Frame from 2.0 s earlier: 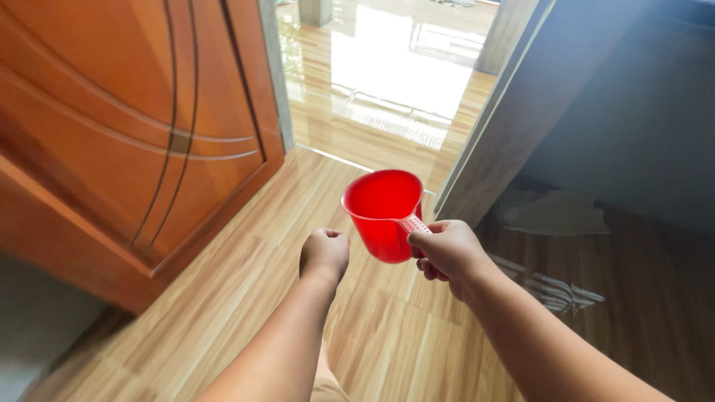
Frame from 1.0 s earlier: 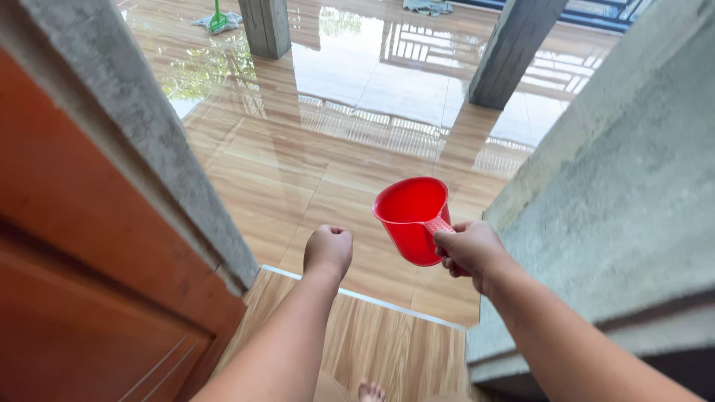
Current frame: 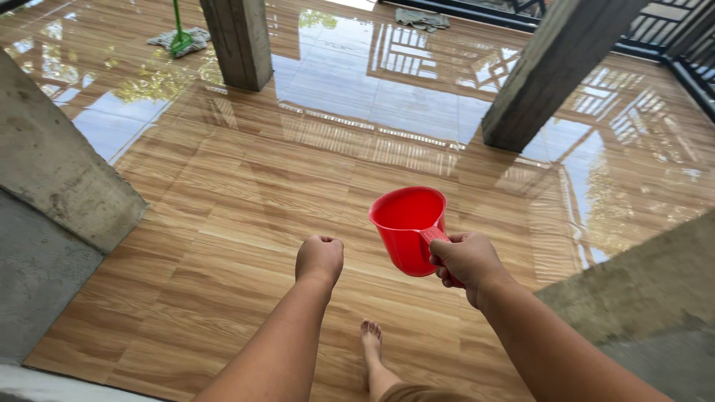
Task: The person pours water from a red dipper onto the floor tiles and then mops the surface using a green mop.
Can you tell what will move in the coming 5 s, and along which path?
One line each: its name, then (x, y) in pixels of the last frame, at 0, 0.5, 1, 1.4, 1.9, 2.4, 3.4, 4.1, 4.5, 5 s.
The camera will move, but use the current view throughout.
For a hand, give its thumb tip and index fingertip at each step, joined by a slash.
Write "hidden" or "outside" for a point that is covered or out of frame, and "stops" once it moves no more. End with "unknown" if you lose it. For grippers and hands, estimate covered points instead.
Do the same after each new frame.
red plastic dipper: (411, 231) (358, 131) (309, 79) (266, 33) outside outside (184, 8) (279, 54) (308, 73) (324, 48)
left hand: (336, 242)/(336, 245) (290, 148)/(292, 154) (260, 88)/(261, 94) (234, 55)/(236, 63) (150, 27)/(156, 32) (90, 17)/(95, 22) (158, 42)/(164, 48) (267, 58)/(280, 76) (310, 74)/(303, 85) (314, 47)/(306, 54)
right hand: (434, 249)/(431, 251) (370, 141)/(372, 145) (320, 78)/(323, 85) (278, 35)/(278, 39) outside outside (191, 4)/(196, 6) (303, 46)/(303, 53) (340, 63)/(334, 67) (304, 64)/(292, 61)

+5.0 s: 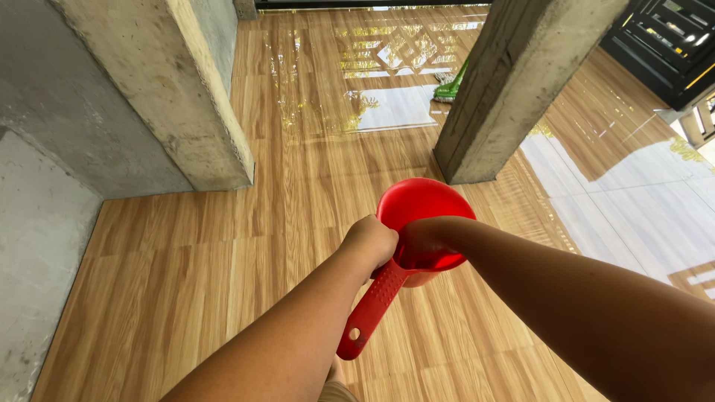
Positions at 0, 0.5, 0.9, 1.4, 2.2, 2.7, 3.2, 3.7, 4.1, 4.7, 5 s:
red plastic dipper: (416, 248) (337, 190) (338, 152) (360, 112) (365, 56) (376, 26) (401, 21) outside outside outside outside
left hand: (390, 234)/(385, 228) (313, 187)/(318, 192) (311, 147)/(314, 154) (342, 102)/(343, 109) (349, 49)/(350, 58) (361, 19)/(361, 27) (391, 11)/(389, 17) outside outside outside outside
right hand: (402, 229)/(401, 210) (393, 66)/(419, 44) (337, 120)/(331, 118) (349, 120)/(347, 121) (372, 56)/(373, 60) (394, 16)/(393, 16) (405, 27)/(403, 31) outside outside outside outside

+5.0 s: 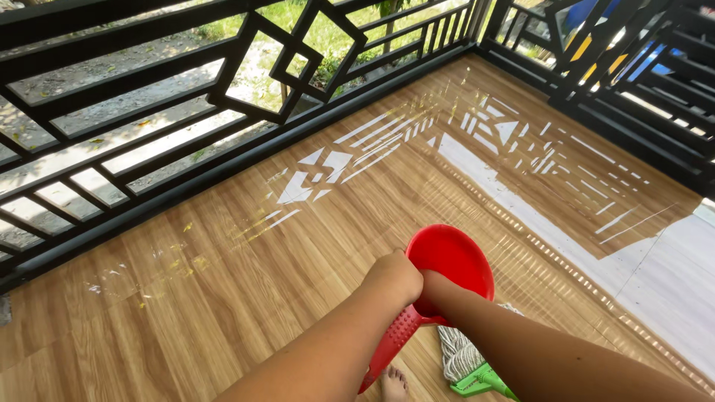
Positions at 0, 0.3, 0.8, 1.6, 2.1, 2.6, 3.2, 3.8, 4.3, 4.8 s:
red plastic dipper: (441, 279) (447, 273) (455, 252) (333, 359) outside (365, 378) (436, 314) (475, 280) (415, 234) (408, 152)
left hand: (406, 274)/(398, 264) (419, 267)/(416, 266) (427, 245)/(425, 247) (302, 377)/(306, 375) outside (332, 384)/(336, 377) (409, 301)/(397, 289) (443, 269)/(433, 256) (394, 216)/(394, 220) (391, 152)/(395, 157)
right hand: (404, 279)/(398, 269) (444, 223)/(442, 210) (498, 187)/(494, 182) (275, 278)/(268, 265) outside (437, 230)/(432, 228) (423, 313)/(416, 305) (442, 273)/(443, 266) (586, 240)/(623, 234) (429, 172)/(427, 182)

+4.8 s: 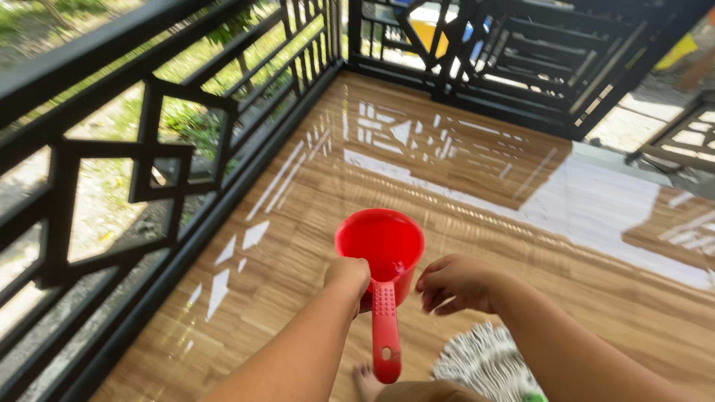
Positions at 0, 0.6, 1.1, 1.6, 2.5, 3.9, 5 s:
red plastic dipper: (381, 259) (80, 74) outside outside hidden hidden hidden
green string mop: (492, 371) (492, 371) (492, 371) (492, 371) (492, 371) outside outside
left hand: (364, 270)/(366, 267) (78, 97)/(97, 110) outside outside (392, 291)/(399, 245) outside outside
right hand: (422, 281)/(421, 288) (150, 71)/(152, 99) (1, 24)/(8, 39) outside/(40, 1) (434, 298)/(486, 301) outside outside

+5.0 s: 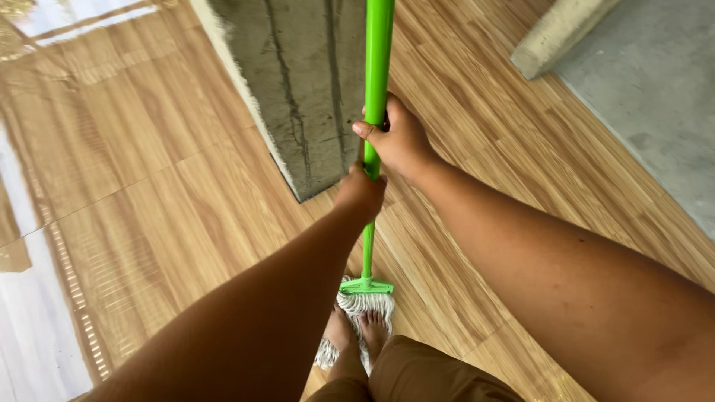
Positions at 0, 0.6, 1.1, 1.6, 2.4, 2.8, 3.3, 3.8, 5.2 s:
green string mop: (371, 184) (481, 173) (546, 181) (620, 54) outside outside outside outside outside
left hand: (385, 179)/(363, 161) (470, 196)/(458, 168) (507, 214)/(500, 203) (513, 137)/(506, 132) outside outside outside outside outside
right hand: (358, 126)/(370, 111) (485, 139)/(490, 133) (548, 164)/(553, 160) (653, 30)/(647, 35) outside outside outside outside outside

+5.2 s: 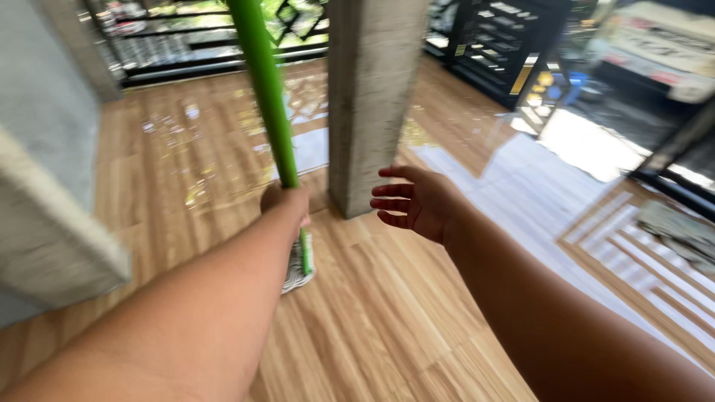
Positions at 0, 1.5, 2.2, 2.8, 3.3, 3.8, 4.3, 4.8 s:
green string mop: (290, 190) outside outside outside (298, 293) (245, 216) (256, 240) (323, 348)
left hand: (307, 187)/(298, 191) outside outside outside (342, 324)/(348, 339) (280, 245)/(278, 251) (291, 272)/(299, 281) (391, 395)/outside

